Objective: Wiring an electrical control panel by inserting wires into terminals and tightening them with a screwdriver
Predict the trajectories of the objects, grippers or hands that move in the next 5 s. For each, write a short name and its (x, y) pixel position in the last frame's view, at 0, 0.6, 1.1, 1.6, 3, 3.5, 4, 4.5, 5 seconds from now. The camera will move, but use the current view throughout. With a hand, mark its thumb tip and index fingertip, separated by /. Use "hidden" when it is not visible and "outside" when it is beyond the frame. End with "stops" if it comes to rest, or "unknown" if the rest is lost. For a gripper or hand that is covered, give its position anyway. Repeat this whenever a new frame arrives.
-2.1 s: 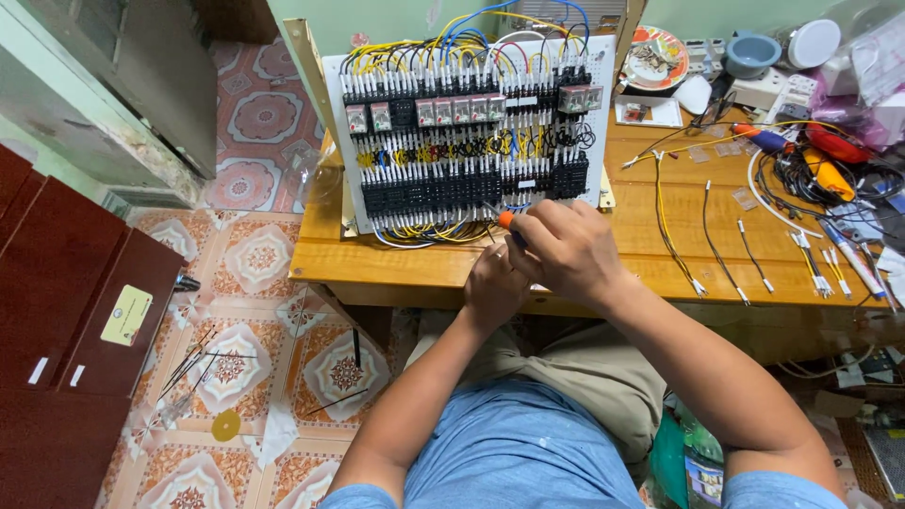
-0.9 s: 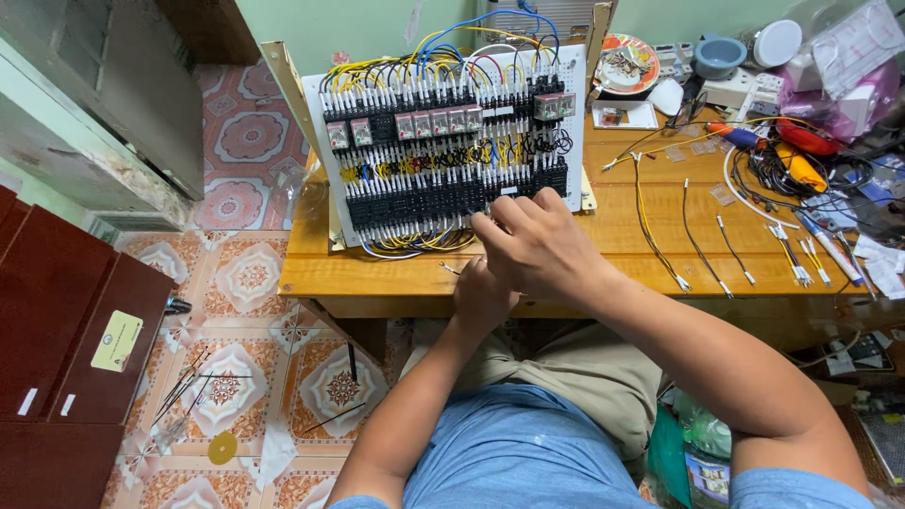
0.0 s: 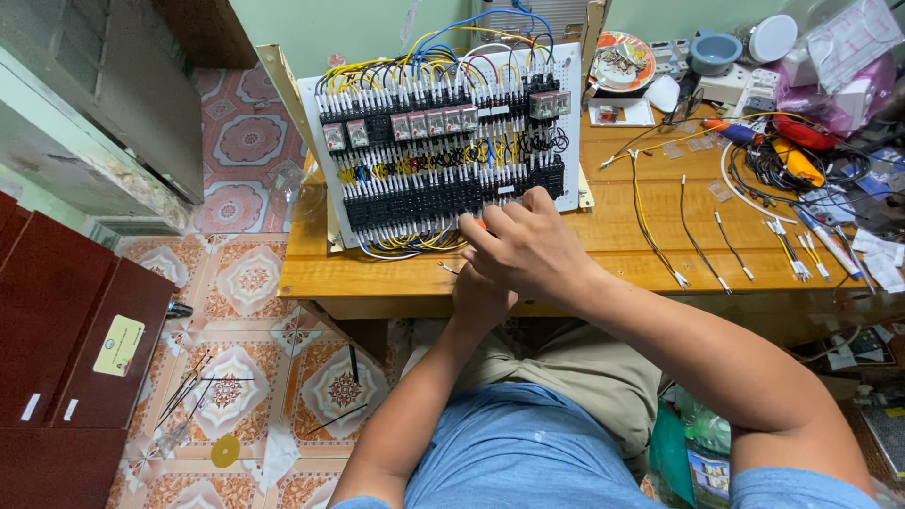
orange and blue screwdriver: (482, 223) (483, 221) (478, 224) hidden (568, 256) (570, 260) stops
short black wire with white ferrules: (455, 273) (455, 272) (455, 272) (455, 275) (485, 262) (496, 249) (510, 239) (504, 241) (501, 242)
left hand: (499, 272)/(503, 275) (498, 274)/(501, 277) (501, 272)/(504, 276) (504, 268)/(506, 275) (507, 259)/(517, 251) (527, 252)/(524, 248) (505, 242)/(502, 239) (488, 243)/(482, 244) (480, 244)/(473, 240)
right hand: (470, 247)/(467, 221) (472, 240)/(470, 224) (481, 250)/(466, 224) (475, 244)/(465, 219) (539, 241)/(535, 233) (540, 242)/(540, 238) (542, 243)/(542, 240) (545, 243)/(545, 240) (550, 240)/(549, 240)

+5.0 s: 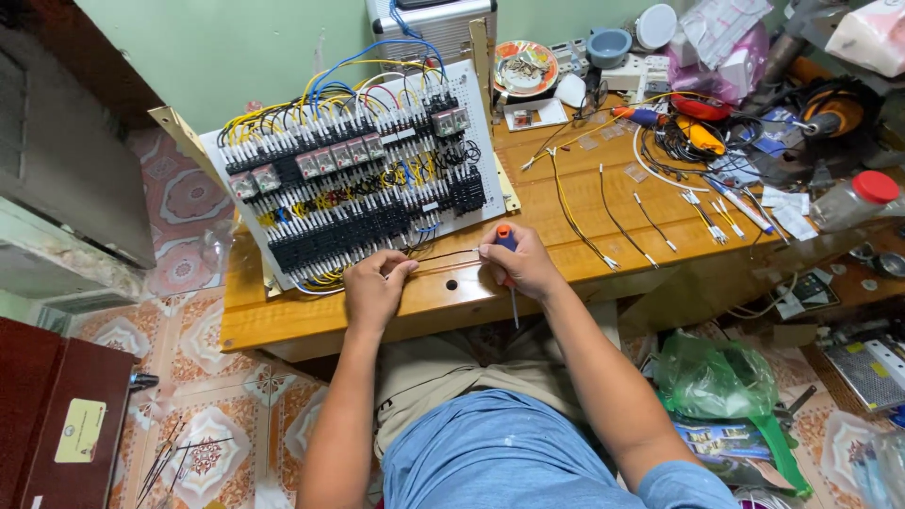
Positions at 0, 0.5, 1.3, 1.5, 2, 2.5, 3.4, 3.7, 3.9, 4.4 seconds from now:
orange and blue screwdriver: (508, 262) (517, 255) (515, 259) (512, 261) (506, 266) (515, 261) (545, 261) (553, 307) (592, 304) (732, 263)
short black wire with white ferrules: (434, 257) (442, 252) (445, 260) (445, 266) (433, 264) (435, 250) (461, 269) (479, 295) (511, 278) (668, 209)
left hand: (415, 263)/(408, 261) (422, 264)/(417, 264) (427, 271)/(423, 272) (432, 275)/(426, 278) (426, 266)/(421, 272) (409, 256)/(404, 258) (430, 268)/(430, 269) (437, 277)/(440, 276) (442, 280)/(430, 253) (445, 279)/(433, 259)
right hand: (480, 248)/(480, 248) (490, 236)/(492, 233) (487, 241)/(490, 235) (482, 248)/(483, 242) (471, 260)/(471, 252) (483, 246)/(485, 240) (520, 269)/(517, 260) (533, 315)/(534, 316) (562, 311)/(562, 312) (698, 251)/(704, 254)

